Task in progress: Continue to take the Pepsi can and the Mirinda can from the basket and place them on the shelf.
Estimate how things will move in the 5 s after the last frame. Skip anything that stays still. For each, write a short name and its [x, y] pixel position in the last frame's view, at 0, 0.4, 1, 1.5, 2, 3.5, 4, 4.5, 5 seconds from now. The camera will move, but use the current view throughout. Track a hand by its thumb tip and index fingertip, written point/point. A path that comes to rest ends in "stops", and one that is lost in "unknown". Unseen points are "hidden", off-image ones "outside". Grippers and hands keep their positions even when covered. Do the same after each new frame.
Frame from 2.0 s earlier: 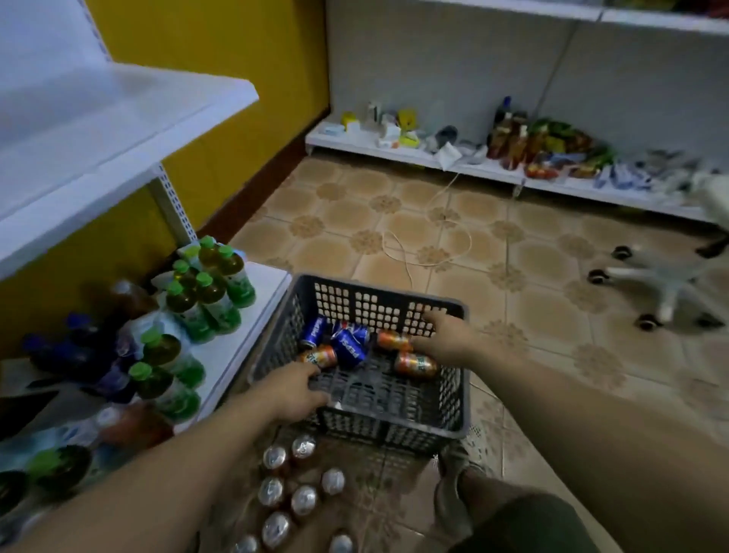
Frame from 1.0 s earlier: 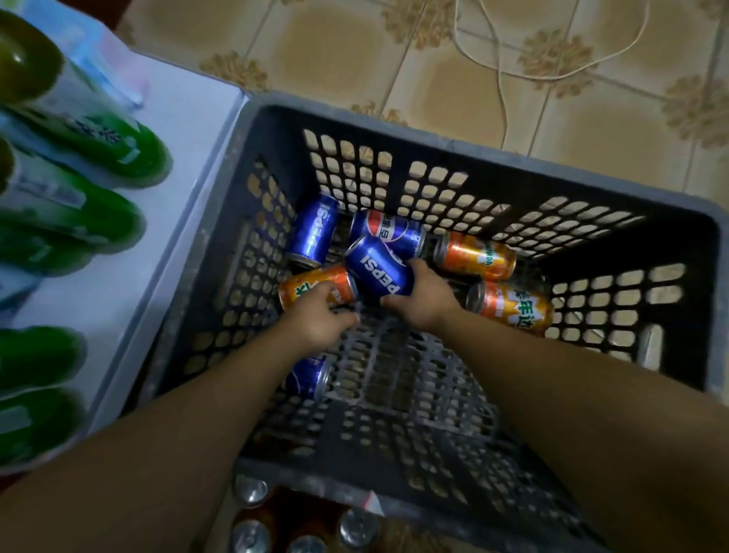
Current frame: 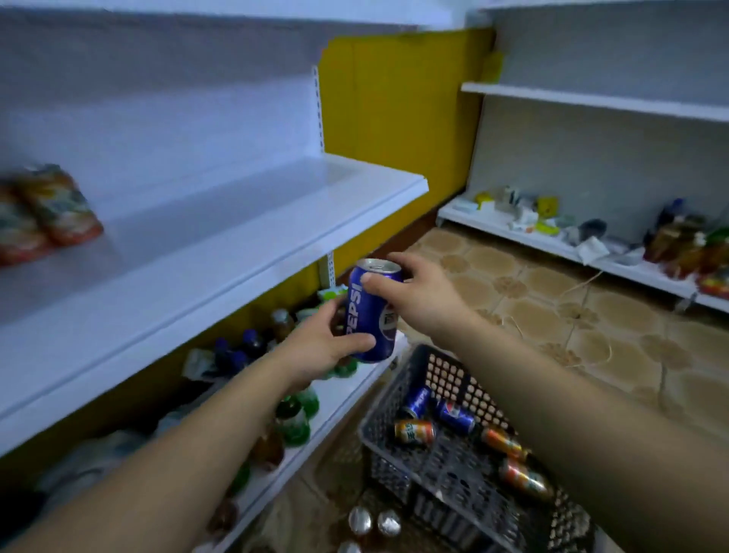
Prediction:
blue Pepsi can: [374, 310] [95, 327] outside outside outside outside stops
left hand: [380, 344]/[359, 299] [22, 418]/outside outside outside outside outside [122, 452]/[119, 403] [489, 491]/[466, 449] [491, 470]/[473, 443]
right hand: [360, 276]/[378, 260] outside/[73, 258] outside outside outside outside [108, 296]/[174, 228] [535, 397]/[558, 361] [537, 443]/[548, 440]

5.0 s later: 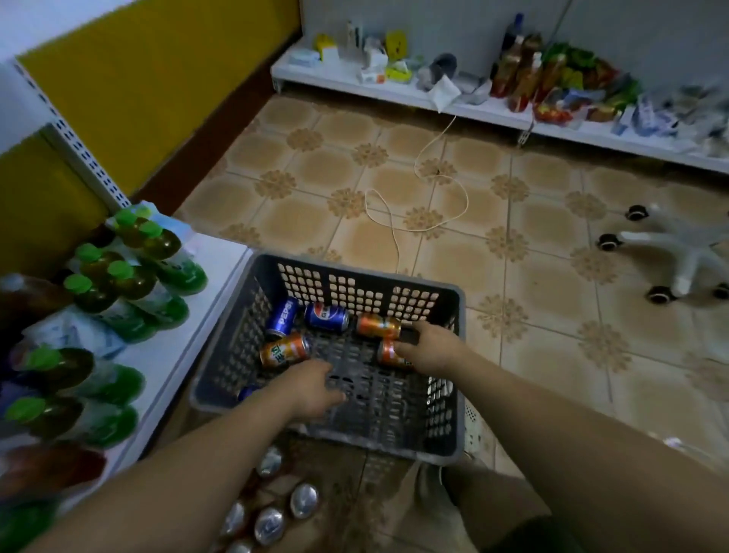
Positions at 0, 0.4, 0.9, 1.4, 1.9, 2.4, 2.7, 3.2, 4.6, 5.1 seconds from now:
orange Mirinda can: [391, 352] [391, 352] [394, 353] [359, 335] [134, 301] hidden hidden hidden hidden hidden
left hand: [348, 393]/[330, 363] [391, 400]/[375, 391] [373, 384]/[363, 356] [357, 358]/[350, 311] [134, 374]/[65, 304] unknown
right hand: [394, 343]/[408, 331] [388, 358]/[399, 343] [398, 368]/[404, 341] [352, 348]/[361, 303] [65, 267]/[148, 167] unknown

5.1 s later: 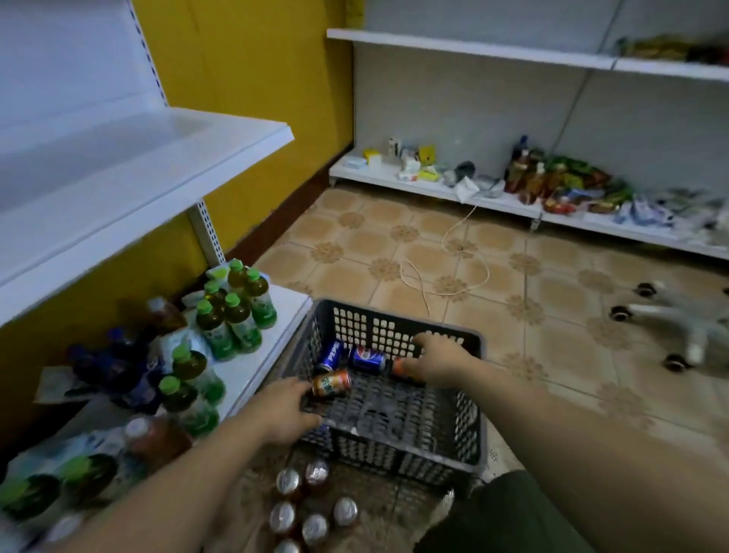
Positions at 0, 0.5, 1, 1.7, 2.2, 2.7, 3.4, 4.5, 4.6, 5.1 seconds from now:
blue Pepsi can: [314, 402] [314, 402] [305, 422] [336, 331] [160, 255] outside hidden hidden hidden hidden
left hand: [325, 413]/[311, 377] [314, 386]/[295, 356] [312, 405]/[294, 375] [337, 370]/[317, 337] [198, 318]/[151, 256] outside unknown
right hand: [397, 359]/[414, 340] [342, 393]/[353, 386] [301, 432]/[310, 418] [329, 340]/[341, 307] [119, 260]/[153, 190] unknown

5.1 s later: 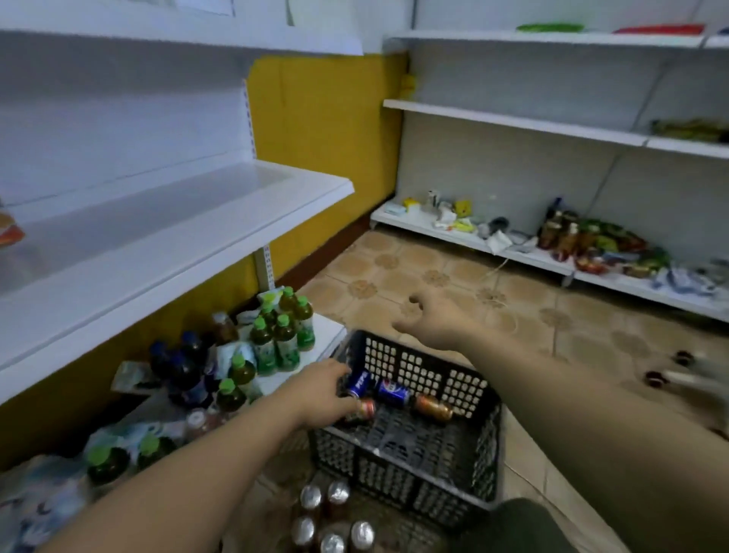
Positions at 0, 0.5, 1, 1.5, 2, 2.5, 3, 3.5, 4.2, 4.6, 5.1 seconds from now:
orange Mirinda can: [433, 407] [433, 407] [435, 402] [428, 407] [407, 334] [259, 288] outside outside outside outside outside
left hand: [368, 399]/[351, 366] [412, 401]/[401, 383] [422, 416]/[415, 401] [415, 414]/[408, 395] [410, 366]/[397, 334] [275, 326]/[258, 292] outside outside outside outside outside
right hand: [388, 319]/[409, 292] [438, 364]/[450, 356] [440, 411]/[449, 403] [428, 410]/[439, 397] [407, 322]/[422, 298] [237, 268]/[261, 224] outside outside outside outside unknown

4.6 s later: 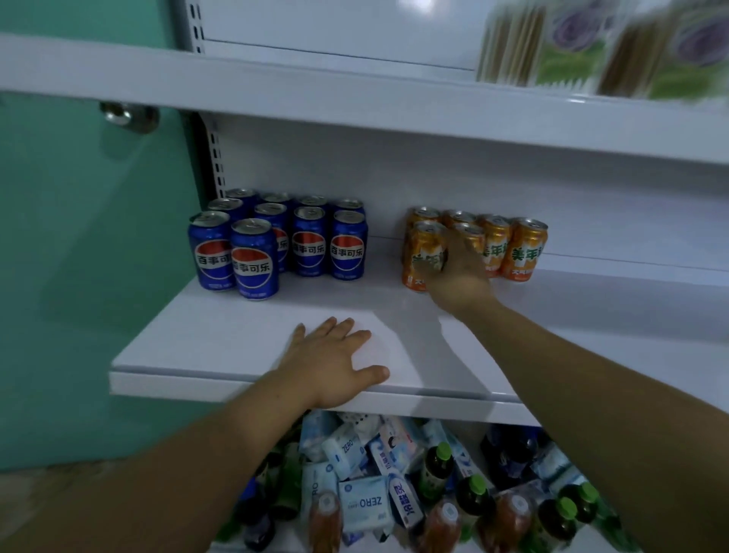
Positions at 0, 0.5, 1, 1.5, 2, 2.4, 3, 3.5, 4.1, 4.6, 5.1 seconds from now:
left hand: [385, 366]/[369, 324] [250, 343]/[239, 307] [246, 342]/[237, 306] [384, 371]/[363, 324] outside outside outside outside outside outside outside
right hand: [419, 259]/[441, 228] [251, 269]/[282, 217] [232, 257]/[260, 209] [473, 303]/[497, 265] outside outside outside outside outside outside outside

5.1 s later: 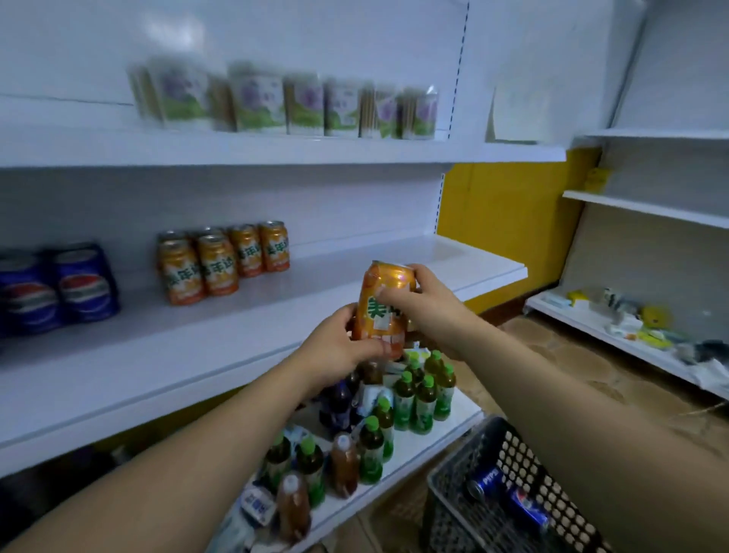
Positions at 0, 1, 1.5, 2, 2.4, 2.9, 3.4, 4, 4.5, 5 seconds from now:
orange Mirinda can: [384, 309] [243, 288] [245, 264] [243, 257] [242, 257] hidden hidden hidden hidden hidden
blue Pepsi can: [527, 509] [527, 509] [527, 509] [527, 509] [527, 509] [527, 509] [527, 509] [519, 499] [507, 512] [519, 480]
left hand: [398, 352]/[379, 314] [198, 356]/[179, 330] [198, 354]/[177, 330] [197, 357]/[177, 331] [248, 355]/[222, 328] [507, 474]/[496, 429] [507, 488]/[495, 455] [508, 517]/[492, 503] [498, 533]/[481, 516] [526, 493]/[513, 476]
right hand: [373, 290]/[389, 275] [240, 286]/[259, 257] [245, 259]/[258, 241] [240, 262]/[259, 238] [324, 295]/[343, 274] [555, 408]/[577, 384] [570, 467]/[585, 460] [526, 494]/[532, 488] [505, 509]/[520, 495] [508, 463]/[522, 462]

